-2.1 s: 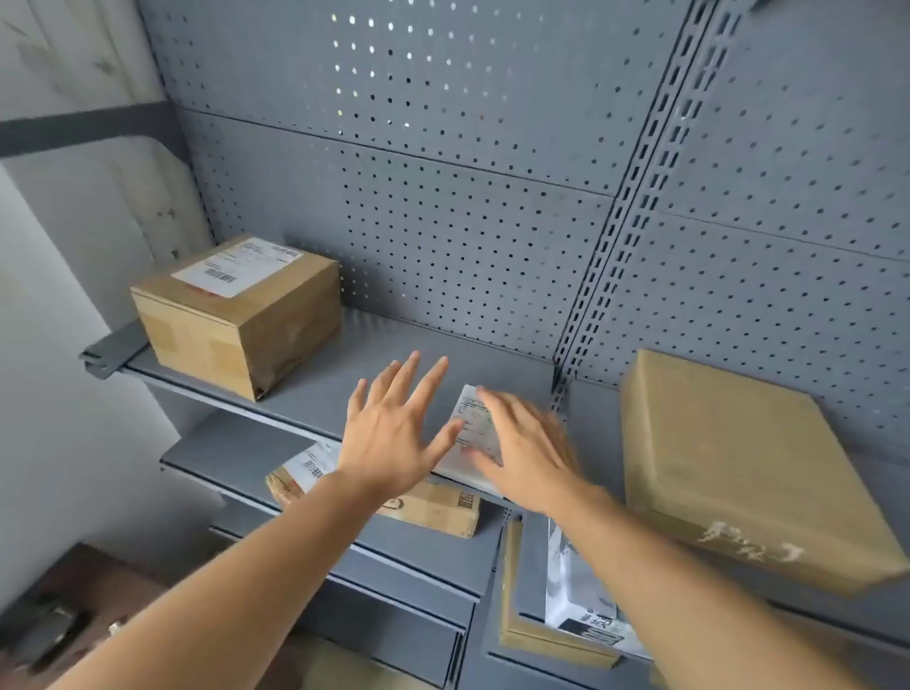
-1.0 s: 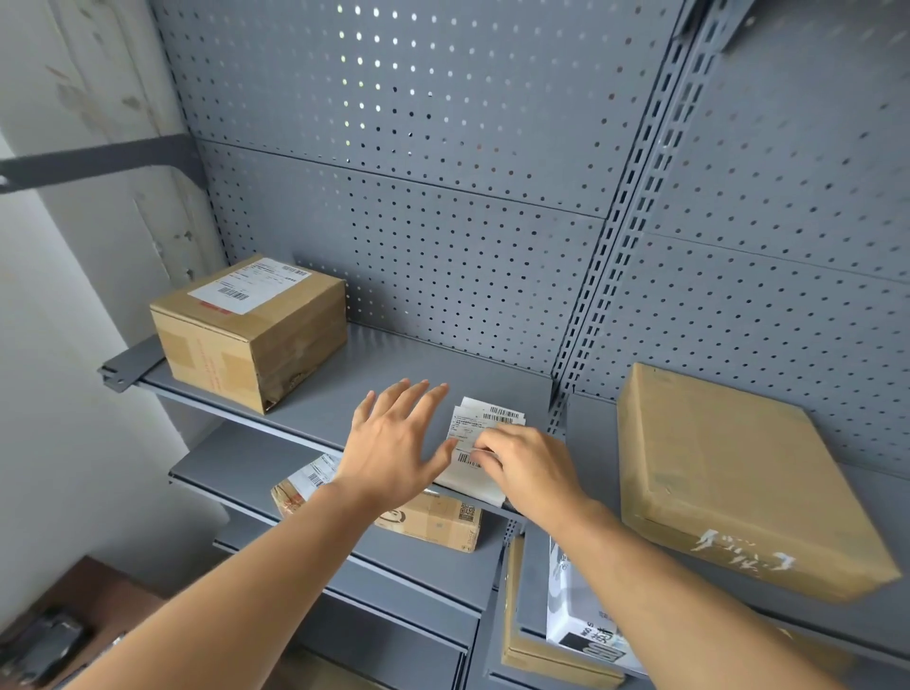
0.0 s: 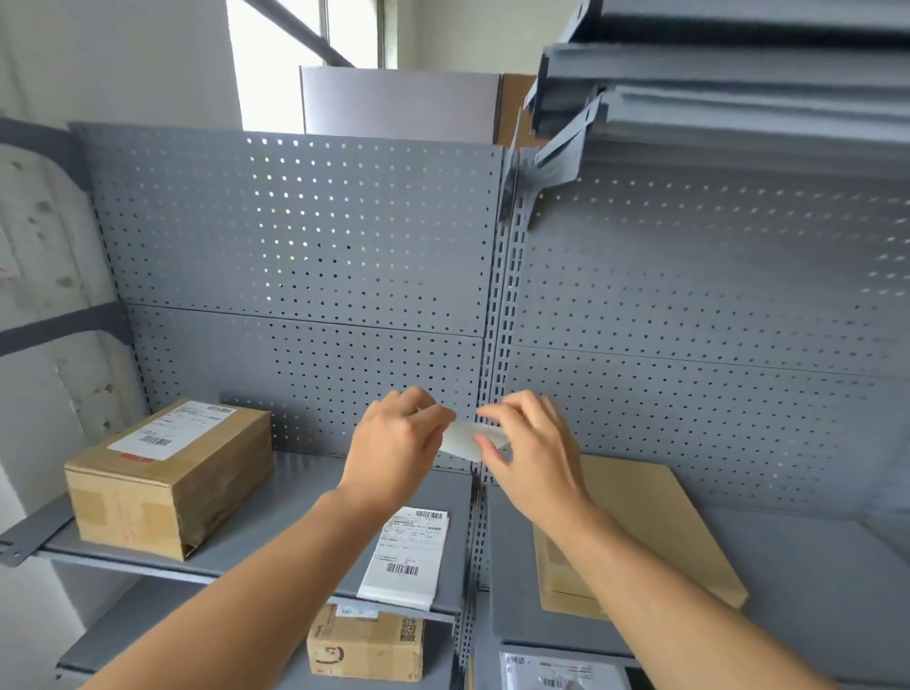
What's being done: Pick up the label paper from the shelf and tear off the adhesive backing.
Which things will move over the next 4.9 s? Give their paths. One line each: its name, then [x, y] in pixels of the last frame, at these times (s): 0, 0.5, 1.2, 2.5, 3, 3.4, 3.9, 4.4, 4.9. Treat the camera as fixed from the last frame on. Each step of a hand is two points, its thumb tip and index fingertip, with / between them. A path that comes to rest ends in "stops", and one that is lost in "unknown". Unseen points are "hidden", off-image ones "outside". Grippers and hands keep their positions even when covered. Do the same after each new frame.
white printed shipping label: [465, 440] [501, 432] [493, 412] [541, 421] [541, 430] [545, 427] [550, 427] stops
left hand: [435, 423]/[445, 421] [449, 435]/[468, 429] [517, 460]/[524, 441] [521, 442]/[521, 422] [525, 443]/[529, 426] [524, 444]/[531, 427] [528, 438]/[535, 432] [530, 443]/[533, 430] [533, 445]/[537, 437]
right hand: [483, 434]/[486, 413] [553, 415]/[508, 433] [525, 452]/[524, 444] [532, 438]/[528, 437] [532, 437]/[531, 436] [534, 438]/[532, 436] [535, 438]/[538, 443] stops

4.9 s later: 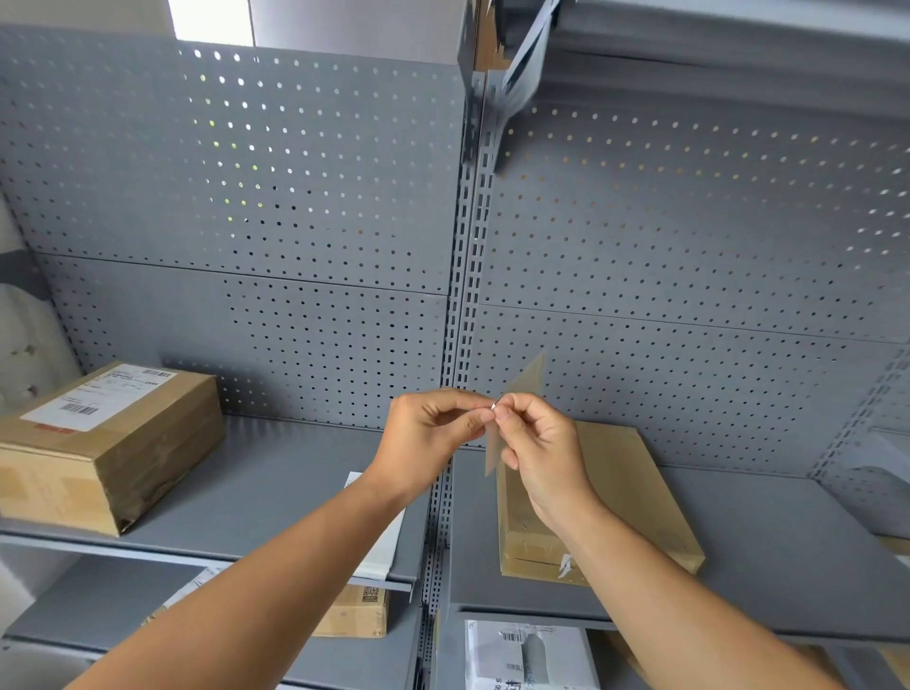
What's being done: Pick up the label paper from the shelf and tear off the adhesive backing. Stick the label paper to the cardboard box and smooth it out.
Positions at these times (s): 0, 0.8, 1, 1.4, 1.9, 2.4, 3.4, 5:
white printed shipping label: [515, 397] [515, 404] [514, 406] [508, 411] [475, 410] [470, 411] [515, 395] [650, 447]
translucent white backing paper: hidden hidden hidden [490, 421] [516, 425] [542, 426] [721, 468] [730, 493]
left hand: [490, 415]/[495, 405] [484, 421]/[490, 408] [482, 423]/[488, 414] [451, 403]/[457, 412] [427, 397]/[436, 405] [413, 390]/[423, 398] [450, 375]/[460, 383] [625, 436]/[623, 440]
right hand: [497, 408]/[493, 412] [496, 416]/[491, 424] [494, 417]/[491, 425] [517, 426]/[514, 435] [560, 433]/[554, 441] [600, 439]/[593, 445] [762, 479]/[754, 474] [724, 415]/[678, 429]

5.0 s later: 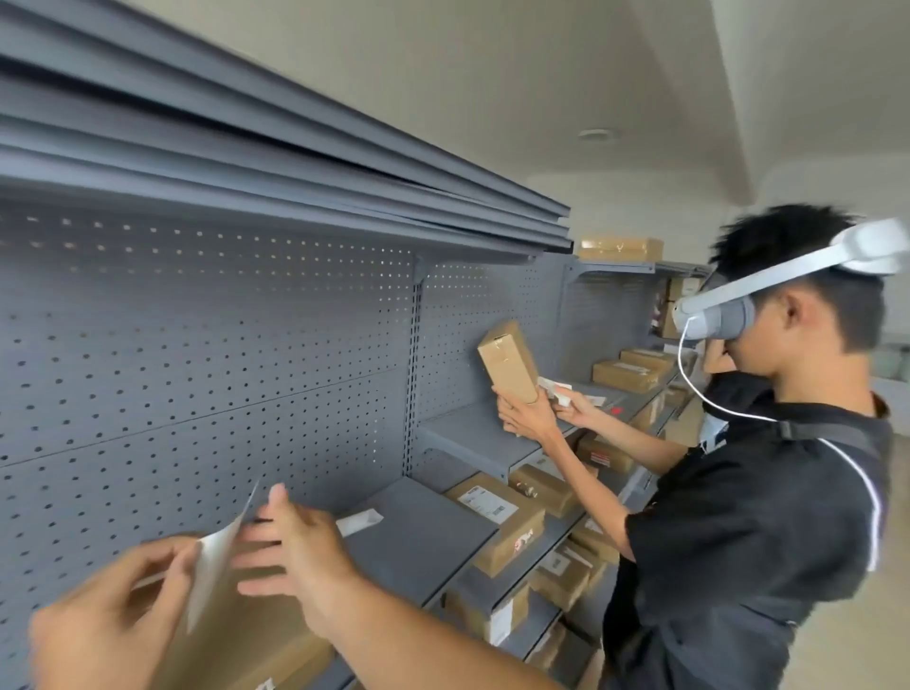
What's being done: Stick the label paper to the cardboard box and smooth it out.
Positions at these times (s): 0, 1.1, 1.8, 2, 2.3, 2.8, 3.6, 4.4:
white printed shipping label: [213, 562] [240, 555] [231, 491] [217, 487] [197, 495] [185, 576] [191, 618] [190, 625]
left hand: [175, 571]/[185, 570] [192, 562]/[156, 497] [166, 494]/[166, 491] [155, 489]/[149, 495] [139, 498]/[131, 508] [137, 581]/[118, 597] [140, 634]/[132, 636] [141, 649]/[127, 644]
right hand: [275, 489]/[251, 517] [278, 537]/[252, 521] [279, 470]/[268, 474] [268, 463]/[254, 473] [248, 473]/[233, 469] [219, 544]/[227, 532] [214, 587]/[227, 566] [208, 597]/[228, 575]

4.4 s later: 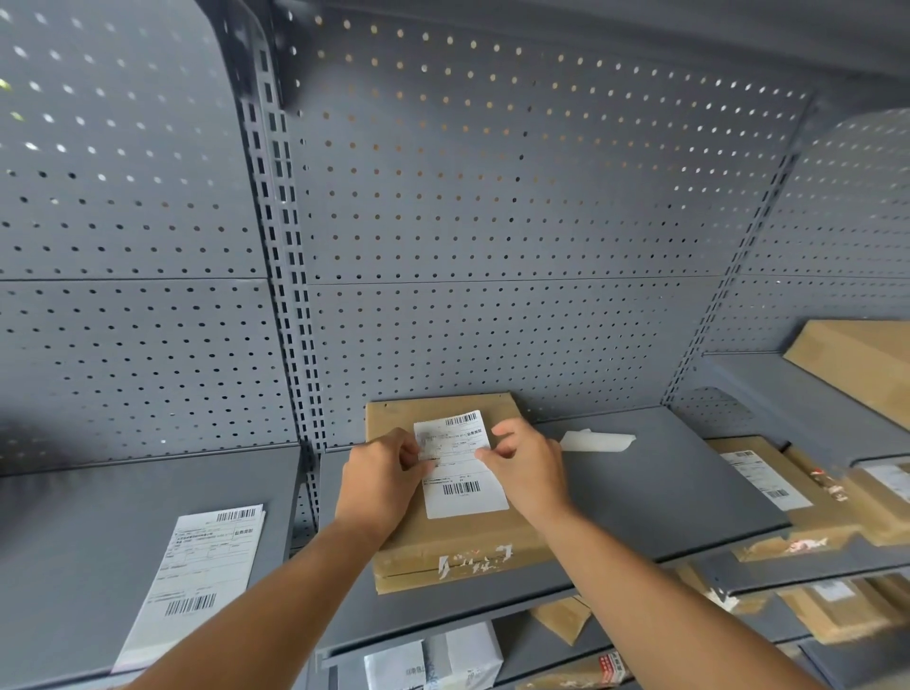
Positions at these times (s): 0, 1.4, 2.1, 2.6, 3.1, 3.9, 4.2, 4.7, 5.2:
left hand: [426, 464]/[418, 456] [443, 482]/[421, 456] [441, 463]/[412, 439] [435, 469]/[414, 442] [433, 465]/[410, 442] [443, 445]/[409, 424] [451, 447]/[410, 424] [431, 430]/[405, 407] [431, 423]/[408, 406]
right hand: [476, 448]/[492, 436] [488, 480]/[504, 450] [478, 463]/[505, 426] [489, 465]/[498, 433] [485, 463]/[499, 431] [474, 445]/[499, 432] [459, 450]/[499, 435] [476, 420]/[501, 407] [474, 423]/[487, 397]

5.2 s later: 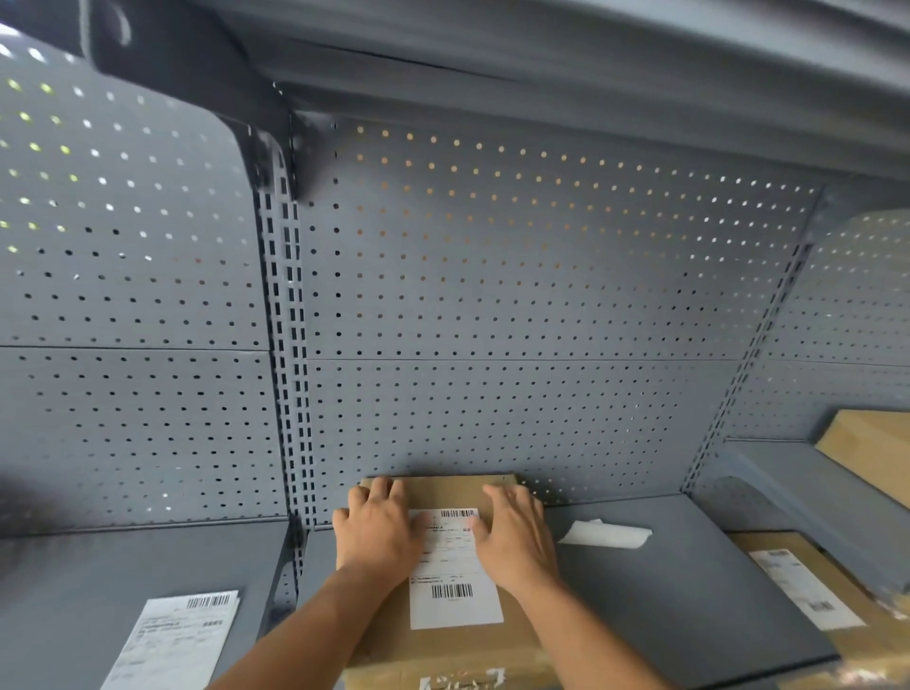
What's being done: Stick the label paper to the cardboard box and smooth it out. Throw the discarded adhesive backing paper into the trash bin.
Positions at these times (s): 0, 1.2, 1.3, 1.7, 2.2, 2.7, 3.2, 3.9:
translucent white backing paper: [606, 535] [606, 535] [606, 535] [606, 535] [613, 522] outside outside outside
left hand: [425, 508]/[403, 486] [445, 542]/[462, 519] [467, 548]/[484, 522] [541, 532]/[543, 497] [569, 522]/[566, 487] outside/[754, 629] outside outside
right hand: [471, 511]/[487, 480] [542, 537]/[538, 513] [565, 547]/[562, 520] [595, 542]/[601, 506] [619, 541]/[621, 535] outside outside outside

